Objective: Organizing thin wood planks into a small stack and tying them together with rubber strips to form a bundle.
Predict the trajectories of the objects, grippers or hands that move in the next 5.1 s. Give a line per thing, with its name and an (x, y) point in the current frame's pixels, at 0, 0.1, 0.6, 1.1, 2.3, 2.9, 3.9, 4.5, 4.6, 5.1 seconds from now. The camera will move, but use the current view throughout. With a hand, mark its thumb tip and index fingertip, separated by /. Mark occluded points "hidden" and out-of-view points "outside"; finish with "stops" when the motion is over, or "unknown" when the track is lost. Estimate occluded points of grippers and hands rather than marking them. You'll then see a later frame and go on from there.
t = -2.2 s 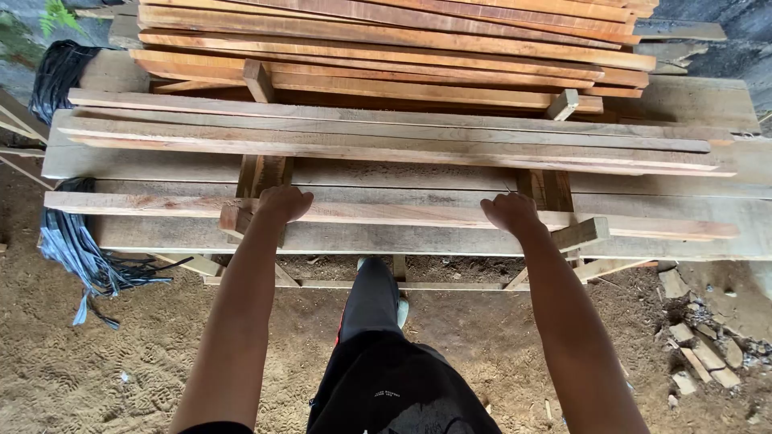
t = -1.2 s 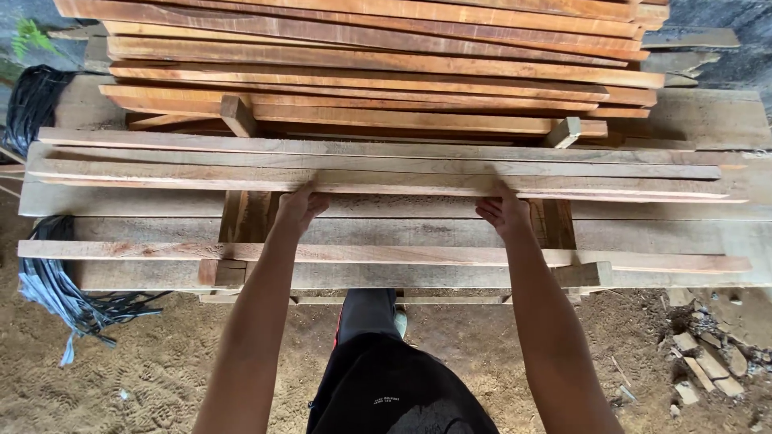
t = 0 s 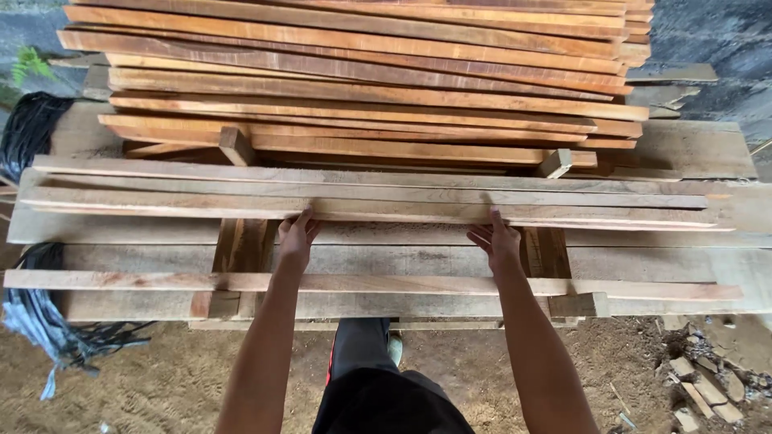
stack of thin pale wood planks: (380, 210) (383, 208) (381, 210) (385, 210) (373, 208) (386, 213) (383, 216) (383, 229) stops
left hand: (309, 206)/(303, 216) (312, 205)/(306, 215) (311, 205)/(302, 218) (311, 205)/(304, 216) (312, 205)/(296, 218) (311, 208)/(308, 218) (307, 213)/(305, 220) (304, 223)/(301, 227) (305, 224)/(298, 230) (318, 214)/(302, 222)
right hand: (495, 207)/(490, 223) (497, 207)/(492, 223) (494, 206)/(488, 224) (494, 207)/(490, 225) (494, 206)/(486, 225) (495, 211)/(487, 229) (491, 208)/(480, 224) (498, 221)/(487, 234) (496, 221)/(490, 235) (466, 207)/(471, 208)

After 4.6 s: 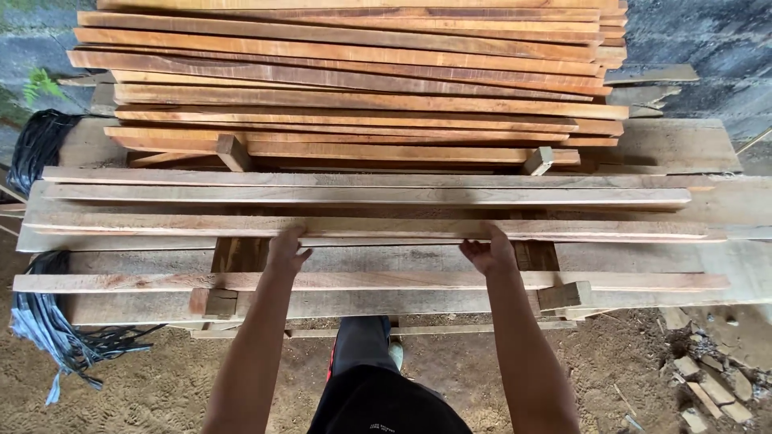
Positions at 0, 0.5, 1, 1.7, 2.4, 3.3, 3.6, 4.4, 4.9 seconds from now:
stack of thin pale wood planks: (376, 227) (379, 223) (376, 226) (378, 229) (371, 258) (373, 266) stops
left hand: (302, 225)/(296, 232) (314, 214)/(299, 222) (316, 217)/(291, 221) (315, 223)/(291, 234) (311, 252)/(284, 266) (348, 293)/(314, 269) (384, 297)/(379, 260) (264, 287)/(271, 265) (293, 296)/(292, 258)
right hand: (486, 219)/(482, 234) (455, 204)/(462, 206) (453, 217)/(475, 229) (455, 223)/(478, 230) (451, 251)/(470, 260) (430, 294)/(449, 262) (402, 298)/(402, 261) (499, 294)/(498, 262) (487, 299)/(489, 262)

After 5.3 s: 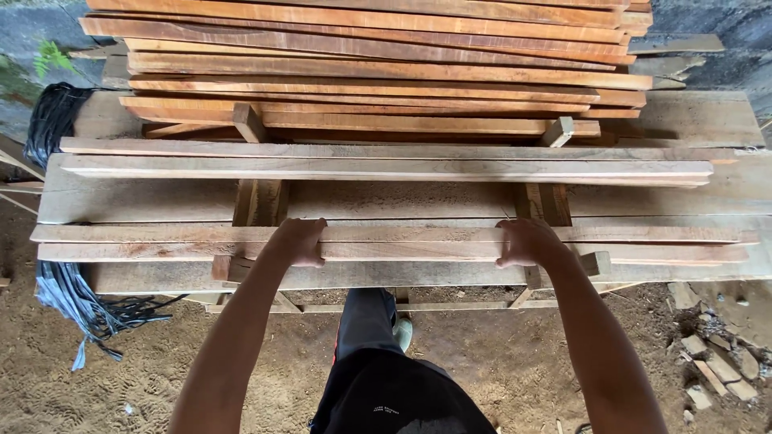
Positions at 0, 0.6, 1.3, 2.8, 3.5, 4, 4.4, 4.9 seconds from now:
stack of thin pale wood planks: (388, 169) (388, 169) (382, 165) (385, 187) (380, 181) (381, 188) (383, 195) (379, 209)
left hand: (319, 265)/(320, 229) (329, 214)/(314, 232) (309, 163)/(309, 181) (304, 184)/(308, 195) (312, 172)/(300, 183) (312, 180)/(298, 195) (309, 189)/(297, 202) (308, 204)/(299, 210)
right hand: (499, 268)/(500, 231) (479, 219)/(488, 232) (504, 159)/(499, 179) (511, 179)/(505, 194) (487, 172)/(494, 175) (481, 175)/(495, 195) (483, 183)/(497, 200) (485, 200)/(497, 214)

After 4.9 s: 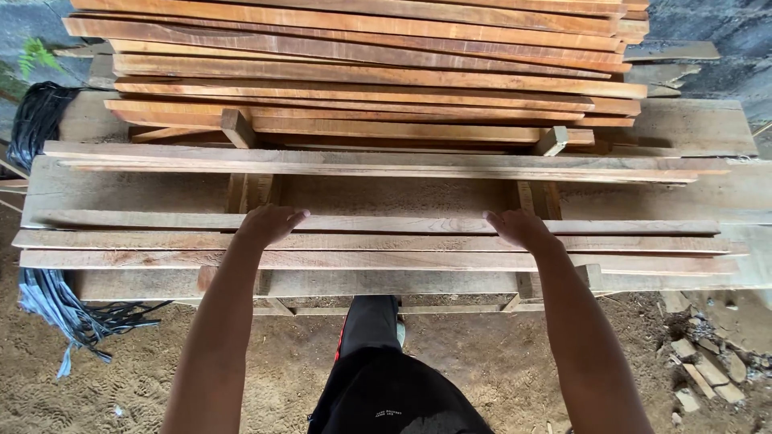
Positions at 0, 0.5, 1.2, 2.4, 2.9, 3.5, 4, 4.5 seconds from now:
stack of thin pale wood planks: (380, 223) (381, 229) (392, 223) (384, 228) (376, 245) stops
stack of thin pale wood planks: (387, 162) (387, 162) (387, 162) (387, 162) (387, 162) (388, 172) stops
left hand: (307, 215)/(298, 220) (307, 230)/(302, 231) (372, 216)/(366, 216) (355, 217)/(346, 232) (344, 205)/(337, 214) (329, 187)/(321, 165) (330, 197)/(324, 182) (350, 183)/(329, 175)
right hand: (487, 217)/(499, 230) (483, 224)/(495, 238) (450, 225)/(461, 217) (458, 227)/(474, 235) (463, 227)/(472, 212) (466, 197)/(468, 172) (466, 204)/(469, 187) (449, 176)/(469, 179)

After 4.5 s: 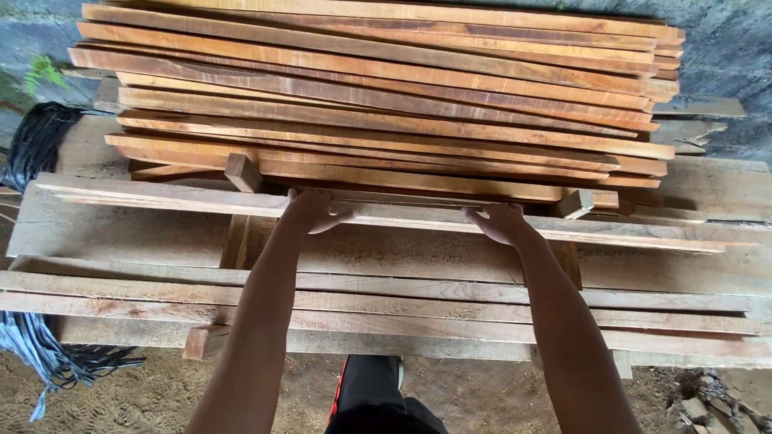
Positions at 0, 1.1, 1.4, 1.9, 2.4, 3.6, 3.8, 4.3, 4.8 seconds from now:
stack of thin pale wood planks: (392, 215) (387, 245) (385, 268) (382, 291) (387, 294) (393, 288) (401, 284) (393, 281) (384, 276)
left hand: (354, 214)/(332, 203) (338, 218)/(326, 226) (334, 236)/(322, 244) (332, 260)/(319, 265) (336, 261)/(326, 255) (398, 275)/(389, 266) (338, 261)/(330, 260) (290, 252)/(282, 248) (289, 248)/(282, 234)
right hand: (459, 211)/(479, 212) (454, 231)/(476, 237) (454, 253)/(471, 254) (458, 268)/(477, 266) (475, 272)/(498, 266) (405, 274)/(412, 260) (463, 267)/(468, 264) (508, 262)/(514, 256) (508, 263)/(513, 246)

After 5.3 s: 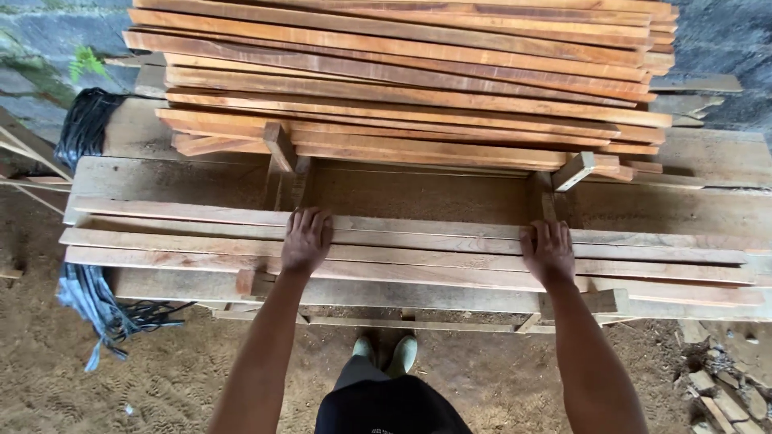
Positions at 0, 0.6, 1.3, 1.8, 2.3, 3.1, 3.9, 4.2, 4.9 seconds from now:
stack of thin pale wood planks: (414, 227) (418, 228) (413, 229) (413, 220) (434, 220) (450, 231) (432, 226) (444, 225) (440, 225)
left hand: (328, 222)/(328, 213) (336, 224)/(330, 217) (334, 224)/(329, 219) (396, 211)/(387, 217) (481, 214)/(466, 220) (491, 221)/(479, 236) (492, 222)/(477, 234) (491, 221)/(483, 223) (364, 207)/(354, 222)
right hand: (522, 233)/(533, 222) (528, 235)/(541, 227) (528, 237)/(541, 234) (525, 228)/(531, 227) (594, 226)/(597, 233) (623, 237)/(640, 248) (546, 242)/(555, 237) (499, 225)/(514, 234) (501, 224)/(514, 236)

